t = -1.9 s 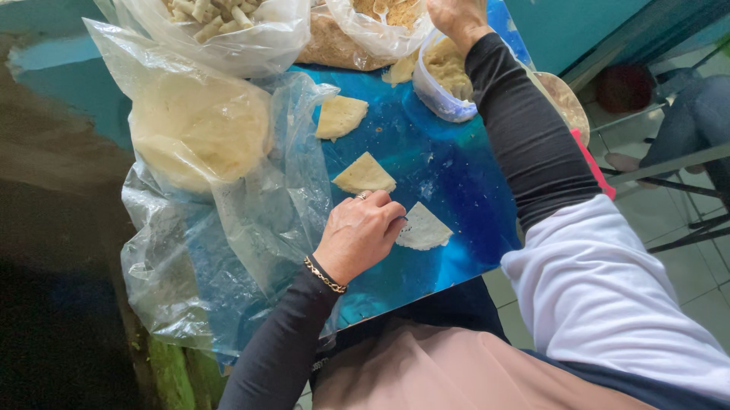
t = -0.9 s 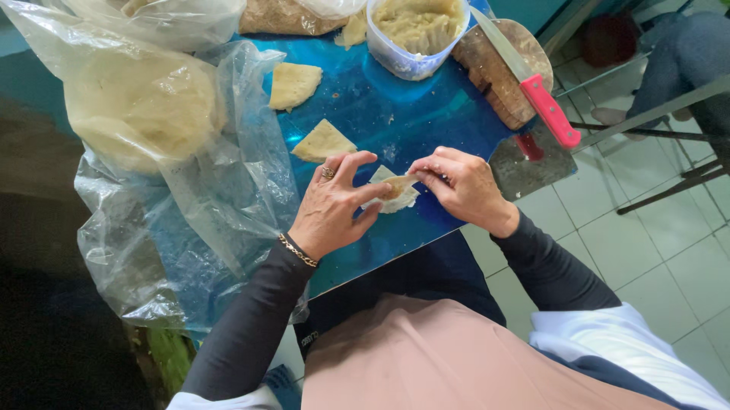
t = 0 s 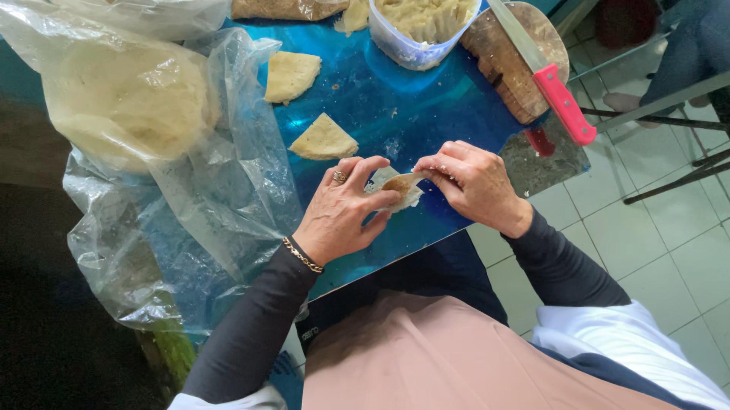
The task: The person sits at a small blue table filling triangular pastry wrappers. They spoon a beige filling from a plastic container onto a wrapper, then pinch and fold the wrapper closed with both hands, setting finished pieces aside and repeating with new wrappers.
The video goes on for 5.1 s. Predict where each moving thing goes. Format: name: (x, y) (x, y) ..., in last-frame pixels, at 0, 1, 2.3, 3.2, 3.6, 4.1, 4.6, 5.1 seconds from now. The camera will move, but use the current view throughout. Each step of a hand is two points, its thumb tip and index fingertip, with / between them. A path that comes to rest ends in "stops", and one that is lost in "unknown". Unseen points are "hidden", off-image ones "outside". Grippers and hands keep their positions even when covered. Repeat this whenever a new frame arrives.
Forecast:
thin triangular pastry wrapper: (396, 191) (368, 178) (376, 187) (369, 179) (370, 179) (368, 174) (366, 167) (365, 158)
left hand: (384, 215)/(397, 198) (346, 194)/(332, 188) (365, 208)/(364, 205) (367, 199)/(363, 194) (364, 186)/(357, 182) (363, 177)/(358, 178) (361, 174)/(357, 174) (360, 168)/(359, 156)

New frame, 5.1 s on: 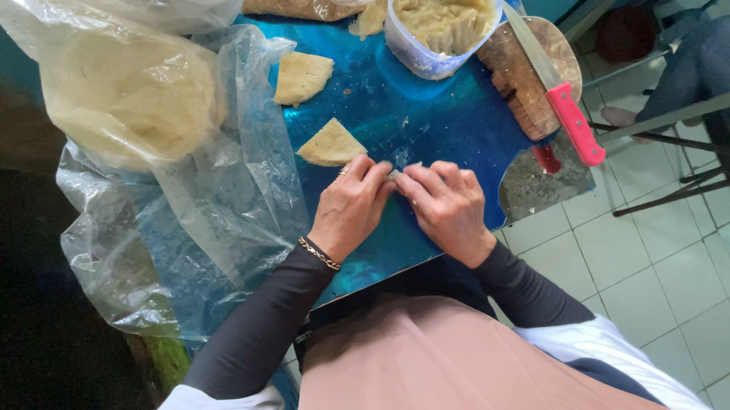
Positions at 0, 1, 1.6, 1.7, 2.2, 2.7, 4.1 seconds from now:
thin triangular pastry wrapper: hidden hidden (340, 138) (338, 129) (392, 197) (400, 194) (400, 194)
left hand: (387, 185)/(388, 174) (300, 146)/(291, 141) (316, 154)/(301, 152) (313, 152)/(299, 150) (349, 172)/(347, 170) (377, 210)/(377, 207) (373, 210)/(378, 207)
right hand: (409, 190)/(400, 173) (273, 34)/(283, 27) (344, 143)/(344, 138) (344, 131)/(342, 129) (417, 221)/(401, 209) (450, 75)/(447, 45) (440, 100)/(441, 98)

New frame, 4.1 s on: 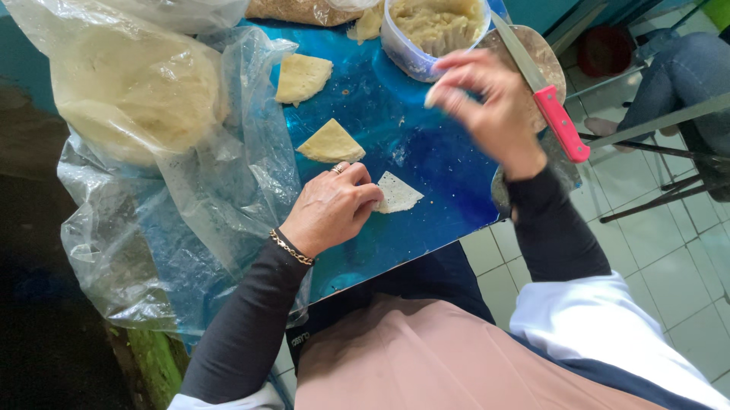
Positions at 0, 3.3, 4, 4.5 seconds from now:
left hand: (369, 205)/(374, 202) (356, 173)/(358, 169) (388, 189)/(384, 155) (386, 198)/(397, 156)

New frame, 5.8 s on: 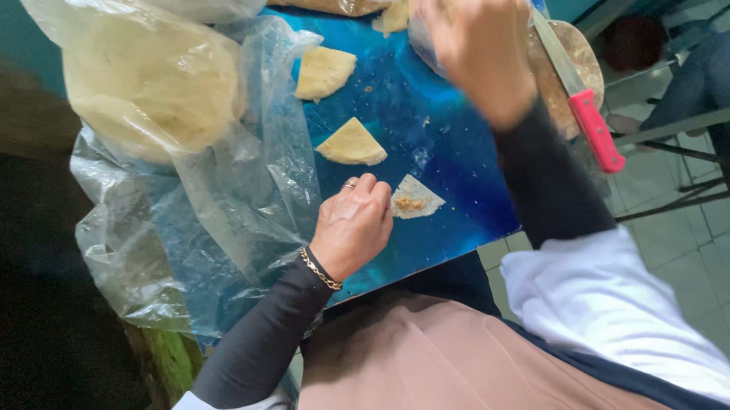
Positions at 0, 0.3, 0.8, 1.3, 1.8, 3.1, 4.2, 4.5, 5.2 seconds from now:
left hand: (386, 207)/(380, 206) (390, 210)/(384, 208) (405, 219)/(404, 201) (399, 219)/(402, 207) (403, 218)/(400, 212) (402, 212)/(398, 210) (404, 198)/(402, 197) (403, 186)/(399, 186) (404, 193)/(404, 185)
right hand: (414, 7)/(422, 20) (443, 210)/(452, 203) (430, 210)/(435, 203) (432, 201)/(432, 188) (444, 210)/(452, 200) (419, 220)/(423, 203) (416, 193)/(420, 188) (413, 196)/(418, 192) (416, 186)/(419, 181)

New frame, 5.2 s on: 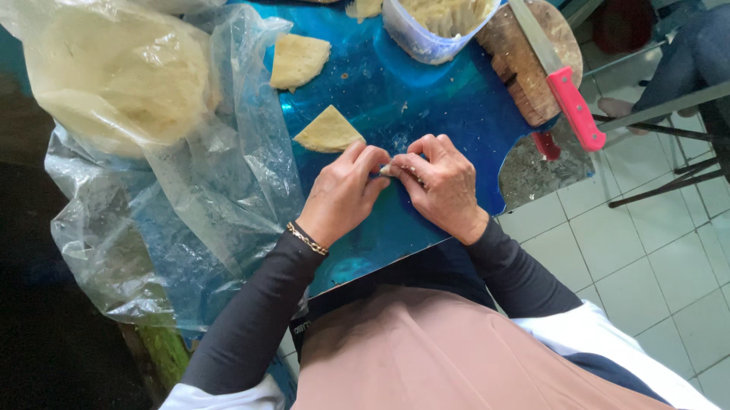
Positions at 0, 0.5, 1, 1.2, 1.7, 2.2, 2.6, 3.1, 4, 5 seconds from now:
thin triangular pastry wrapper: (387, 171) (394, 164) (376, 149) hidden hidden hidden hidden hidden hidden hidden
thin triangular pastry wrapper: hidden hidden hidden hidden hidden (330, 128) (349, 89) (396, 146) stops
left hand: (383, 176)/(381, 167) (385, 170)/(385, 164) (371, 142)/(367, 148) (314, 119)/(314, 128) (297, 138)/(292, 136) (306, 135)/(298, 129) (314, 135)/(301, 118) (361, 158)/(357, 153) (377, 157)/(377, 149) outside
right hand: (394, 168)/(396, 163) (402, 168)/(399, 159) (383, 153)/(382, 137) (393, 31)/(385, 27) (350, 8)/(343, 1) (328, 132)/(330, 127) (361, 75)/(355, 79) (416, 172)/(395, 151) outside outside

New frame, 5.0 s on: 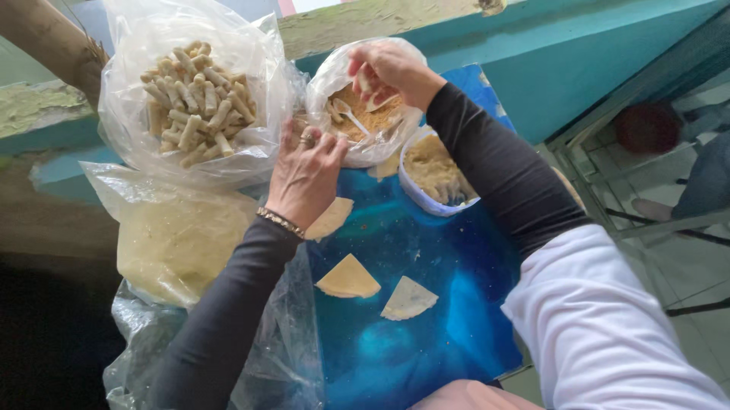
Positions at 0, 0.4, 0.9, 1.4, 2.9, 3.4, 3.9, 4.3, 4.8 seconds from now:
small white plastic spoon: hidden hidden (394, 88) (393, 89) hidden (364, 107) stops
left hand: (333, 158)/(347, 140) (329, 169)/(341, 156) (330, 175)/(346, 150) (356, 309)/(370, 286) (373, 45)/(388, 42) unknown
right hand: (353, 69)/(350, 78) (338, 110)/(341, 104) (334, 108)/(336, 104) (402, 72)/(401, 67) (371, 29)/(369, 49) (390, 86)/(391, 70) (418, 198)/(418, 183) (461, 229)/(461, 209) (475, 229)/(468, 218)

